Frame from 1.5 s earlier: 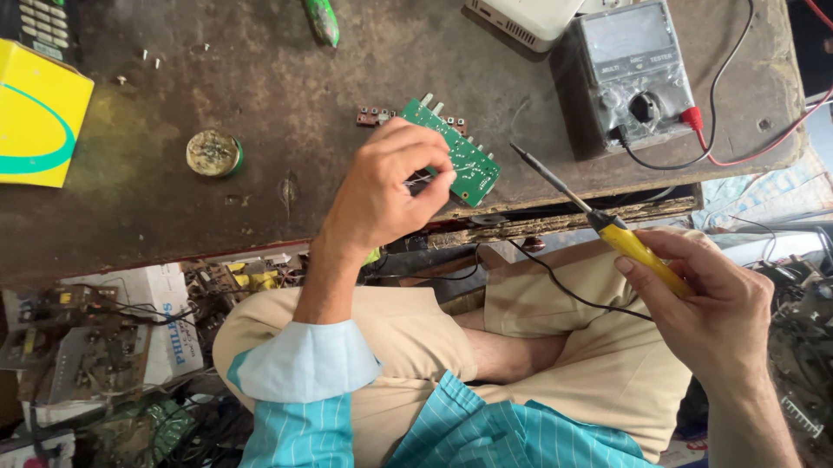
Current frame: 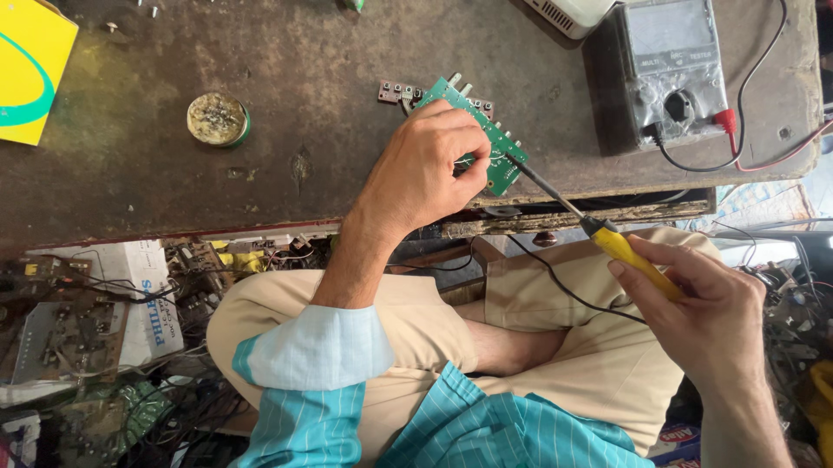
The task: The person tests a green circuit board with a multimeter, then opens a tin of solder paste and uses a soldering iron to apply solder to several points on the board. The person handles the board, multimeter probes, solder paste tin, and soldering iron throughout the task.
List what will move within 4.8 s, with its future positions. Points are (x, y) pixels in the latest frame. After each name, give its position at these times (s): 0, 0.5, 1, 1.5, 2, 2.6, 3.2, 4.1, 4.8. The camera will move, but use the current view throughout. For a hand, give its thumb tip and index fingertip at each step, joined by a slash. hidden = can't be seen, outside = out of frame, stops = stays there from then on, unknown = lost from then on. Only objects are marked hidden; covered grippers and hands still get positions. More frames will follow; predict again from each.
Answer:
yellow-handled soldering iron: (600, 233) (599, 234) (604, 232) (599, 232) (599, 230) (602, 231) (600, 231) (599, 229) (632, 231)
thin silver solder wire: (471, 160) (473, 159) (460, 162) (466, 158) (469, 156) (467, 160) (465, 152) (465, 154) (445, 180)
left hand: (483, 159)/(474, 160) (484, 157)/(477, 158) (480, 159)/(469, 158) (482, 157)/(470, 156) (484, 155)/(474, 156) (485, 160)/(474, 158) (481, 151)/(470, 150) (481, 152)/(470, 151) (466, 170)/(459, 165)
right hand: (622, 270)/(639, 241) (621, 272)/(633, 247) (623, 270)/(637, 245) (620, 270)/(635, 243) (620, 270)/(636, 242) (621, 270)/(634, 243) (623, 266)/(636, 239) (624, 266)/(637, 240) (651, 271)/(663, 247)

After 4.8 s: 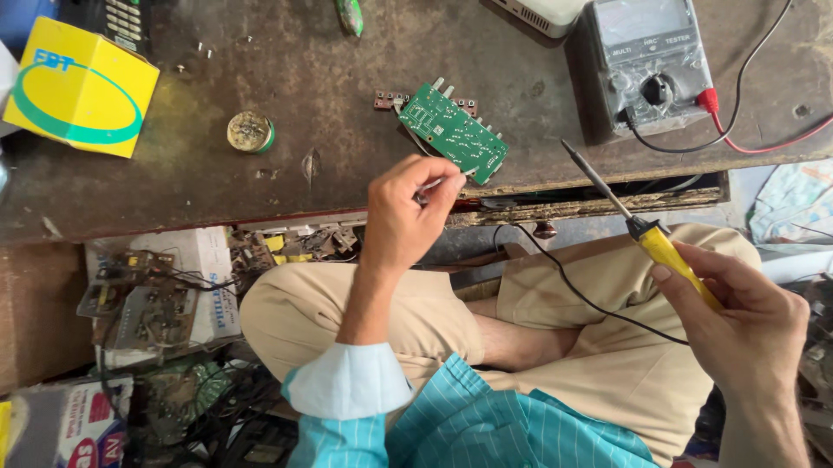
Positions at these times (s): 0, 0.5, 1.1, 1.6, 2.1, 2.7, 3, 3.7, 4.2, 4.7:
yellow-handled soldering iron: (646, 233) (651, 231) (637, 229) (632, 231) (621, 232) (624, 207) (633, 183) (640, 191) (625, 203) (623, 205)
thin silver solder wire: (440, 183) (485, 223) (432, 222) (401, 198) (440, 200) (462, 166) (469, 138) (444, 122) (483, 152) (488, 150)
left hand: (458, 174)/(453, 170) (496, 219)/(491, 215) (443, 219)/(437, 213) (416, 187)/(410, 185) (455, 191)/(448, 184) (476, 163)/(468, 158) (473, 139)/(471, 134) (448, 125)/(443, 112) (478, 146)/(479, 146) (491, 151)/(490, 146)
right hand: (665, 274)/(681, 250) (673, 272)/(689, 251) (658, 269)/(673, 248) (652, 270)/(667, 250) (644, 271)/(658, 250) (651, 244)/(669, 210) (668, 205)/(689, 178) (660, 217)/(682, 202) (652, 220)/(668, 203) (655, 225)/(668, 204)

